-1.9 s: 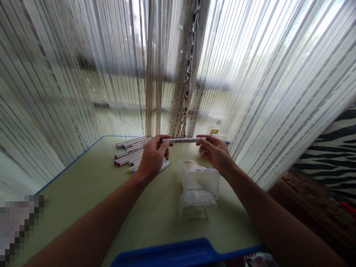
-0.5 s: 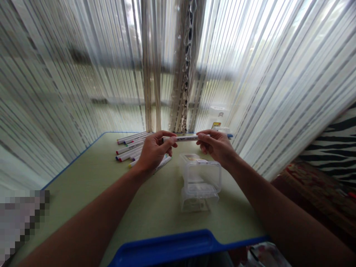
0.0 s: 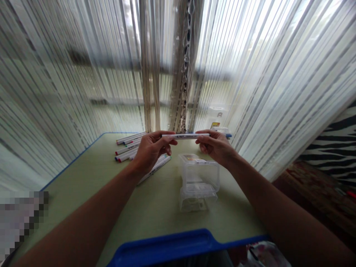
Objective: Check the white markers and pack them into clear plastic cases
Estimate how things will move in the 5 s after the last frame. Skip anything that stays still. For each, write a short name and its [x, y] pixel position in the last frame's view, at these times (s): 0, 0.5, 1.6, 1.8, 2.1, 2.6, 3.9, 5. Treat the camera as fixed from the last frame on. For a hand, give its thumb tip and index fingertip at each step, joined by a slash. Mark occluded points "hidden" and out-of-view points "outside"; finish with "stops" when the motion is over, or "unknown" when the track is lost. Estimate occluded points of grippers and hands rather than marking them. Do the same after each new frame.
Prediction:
left hand: [175, 138]/[176, 135] [174, 137]/[175, 136] [172, 139]/[174, 137] [173, 138]/[173, 137] [171, 137]/[172, 136] [169, 134]/[171, 132] [166, 135]/[170, 130] [179, 142]/[176, 139]
right hand: [198, 137]/[197, 134] [198, 135]/[197, 136] [199, 134]/[198, 138] [199, 134]/[197, 137] [199, 134]/[196, 135] [202, 132]/[198, 132] [207, 134]/[200, 130] [196, 139]/[199, 139]

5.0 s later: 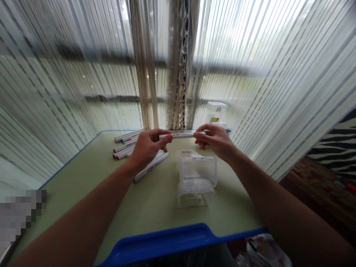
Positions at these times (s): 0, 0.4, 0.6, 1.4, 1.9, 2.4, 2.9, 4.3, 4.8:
left hand: [176, 138]/[173, 135] [171, 133]/[171, 133] [167, 130]/[171, 131] [170, 134]/[171, 132] [175, 139]/[172, 139] [175, 139]/[172, 136] [171, 135]/[172, 134] [167, 131]/[170, 130] [173, 136]/[171, 136]
right hand: [193, 134]/[197, 134] [198, 129]/[196, 130] [201, 127]/[196, 128] [200, 129]/[195, 129] [194, 134]/[196, 135] [193, 138]/[192, 134] [194, 135]/[193, 132] [206, 127]/[196, 127] [197, 132]/[195, 133]

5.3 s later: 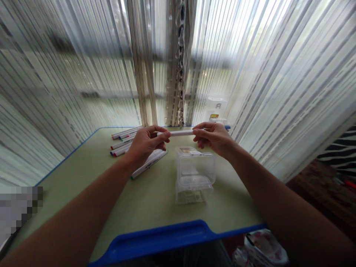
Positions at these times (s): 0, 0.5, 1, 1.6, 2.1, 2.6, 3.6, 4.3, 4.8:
white marker with dark ends: [181, 133] [182, 128] [182, 124] [182, 125] [180, 130] [183, 133] [180, 128] stops
left hand: [174, 135]/[169, 134] [167, 127]/[167, 128] [160, 126]/[167, 125] [164, 127]/[168, 127] [171, 133]/[169, 131] [176, 135]/[170, 136] [166, 128]/[169, 127] [158, 125]/[167, 125] [162, 126]/[168, 128]
right hand: [193, 130]/[194, 131] [200, 124]/[194, 125] [205, 124]/[195, 122] [203, 125]/[195, 124] [195, 128]/[194, 126] [192, 131]/[195, 131] [195, 126]/[194, 127] [202, 121]/[195, 122] [201, 123]/[195, 124]

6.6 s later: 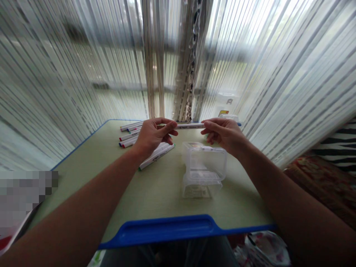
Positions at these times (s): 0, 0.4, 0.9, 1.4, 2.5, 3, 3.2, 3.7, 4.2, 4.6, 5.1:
white marker with dark ends: [189, 126] [189, 124] [188, 122] [187, 122] [188, 128] [185, 122] stops
left hand: [180, 123]/[175, 127] [175, 117]/[175, 125] [170, 112]/[174, 122] [165, 112]/[174, 120] [183, 129]/[177, 128] [166, 117]/[173, 119] [166, 118]/[173, 119] [164, 120]/[169, 119] [163, 121]/[169, 119] [166, 119]/[169, 118] [168, 118]/[170, 116]

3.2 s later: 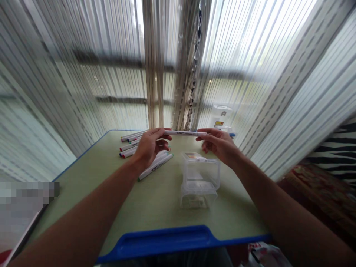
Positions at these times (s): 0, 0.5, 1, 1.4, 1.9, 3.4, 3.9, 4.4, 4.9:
left hand: [165, 131]/[172, 131] [163, 132]/[168, 131] [163, 133]/[168, 131] [165, 132]/[168, 130] [167, 131]/[169, 129] [178, 128]/[174, 129] [184, 135]/[180, 131] [187, 131]/[185, 126] [191, 138]/[191, 128]
right hand: [200, 136]/[198, 132] [198, 139]/[198, 132] [200, 136]/[200, 131] [203, 132]/[200, 130] [200, 135]/[198, 133] [197, 137]/[192, 135] [201, 136]/[197, 134] [192, 144]/[191, 137] [190, 146]/[188, 139]

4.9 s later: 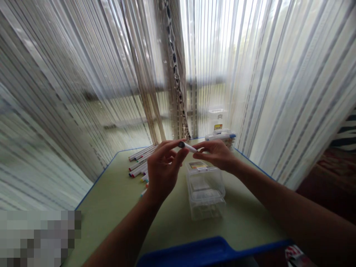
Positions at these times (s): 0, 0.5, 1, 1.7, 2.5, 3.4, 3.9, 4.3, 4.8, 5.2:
white marker with dark ends: [189, 148] [201, 156] [202, 158] [190, 147] [192, 153] [193, 161] [195, 147] [198, 144] [193, 144] [202, 168]
left hand: [189, 153]/[187, 143] [200, 163]/[204, 150] [203, 166]/[206, 151] [187, 151]/[184, 141] [185, 158]/[187, 153] [185, 159]/[182, 159] [186, 158]/[185, 153] [184, 154]/[186, 151] [173, 150]/[178, 151] [168, 160]/[177, 160]
right hand: [192, 157]/[189, 150] [193, 155]/[190, 147] [193, 155]/[191, 149] [194, 155]/[196, 149] [195, 163]/[193, 151] [192, 170]/[186, 157] [200, 142]/[205, 138] [205, 133]/[204, 132] [204, 143]/[203, 136] [230, 183]/[226, 175]

